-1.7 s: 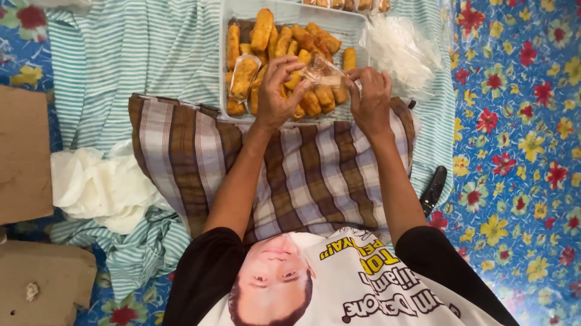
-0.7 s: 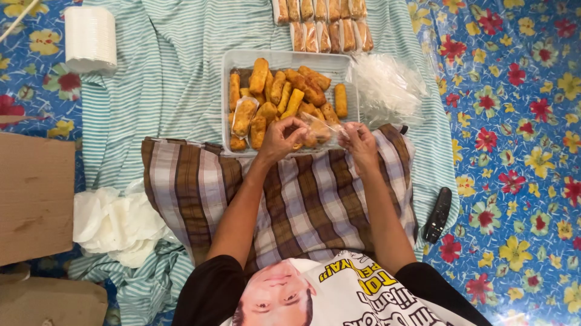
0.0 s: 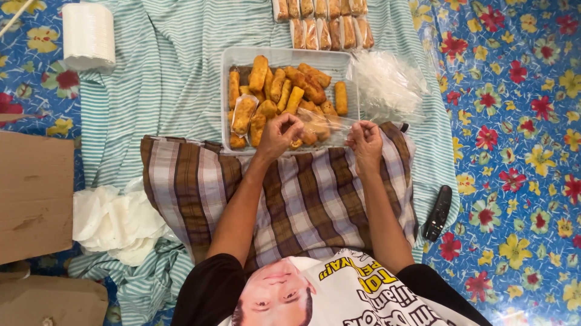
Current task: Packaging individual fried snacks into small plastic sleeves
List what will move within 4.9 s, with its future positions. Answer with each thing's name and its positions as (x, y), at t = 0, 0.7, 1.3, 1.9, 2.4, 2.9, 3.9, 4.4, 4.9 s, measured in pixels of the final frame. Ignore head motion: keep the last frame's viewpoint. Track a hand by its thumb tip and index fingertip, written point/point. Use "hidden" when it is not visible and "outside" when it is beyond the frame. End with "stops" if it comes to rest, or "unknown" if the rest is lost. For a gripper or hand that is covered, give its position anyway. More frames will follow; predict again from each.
clear plastic sleeve: (326, 128) (327, 128) (328, 128) (326, 128) (327, 128) (329, 128) (328, 128) (325, 118) (341, 128)
right hand: (356, 124)/(359, 123) (358, 125)/(365, 126) (354, 130)/(363, 116) (353, 132)/(359, 119) (353, 133)/(360, 118) (354, 134)/(361, 118) (351, 139)/(365, 119) (359, 137)/(366, 124) (324, 135)/(336, 112)

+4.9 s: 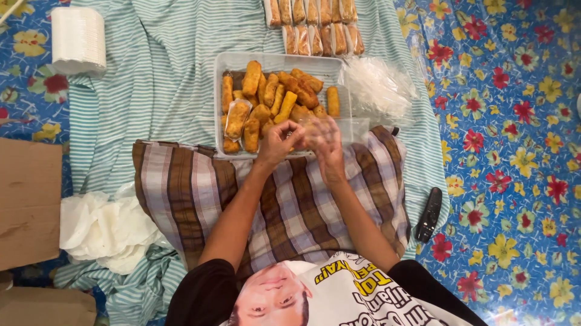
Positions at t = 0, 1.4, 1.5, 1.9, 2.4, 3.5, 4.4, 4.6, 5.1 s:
left hand: (304, 130)/(304, 131) (313, 143)/(315, 137) (314, 144)/(316, 136) (317, 145)/(321, 138) (319, 149)/(323, 142) stops
right hand: (317, 138)/(329, 116) (363, 123)/(348, 110) (361, 126)/(345, 112) (361, 127)/(341, 114) (359, 132)/(338, 117) (359, 138)/(340, 122) stops

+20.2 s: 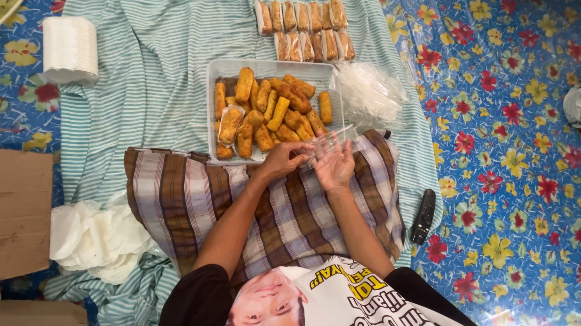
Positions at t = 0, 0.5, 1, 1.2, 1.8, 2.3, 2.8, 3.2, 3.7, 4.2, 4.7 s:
right hand: (350, 140)/(333, 133) (357, 134)/(349, 125) (369, 135)/(359, 125) (375, 137)/(358, 127) (351, 139)/(332, 130) (336, 138)/(331, 132) (333, 138)/(331, 133) (336, 138)/(333, 135) stops

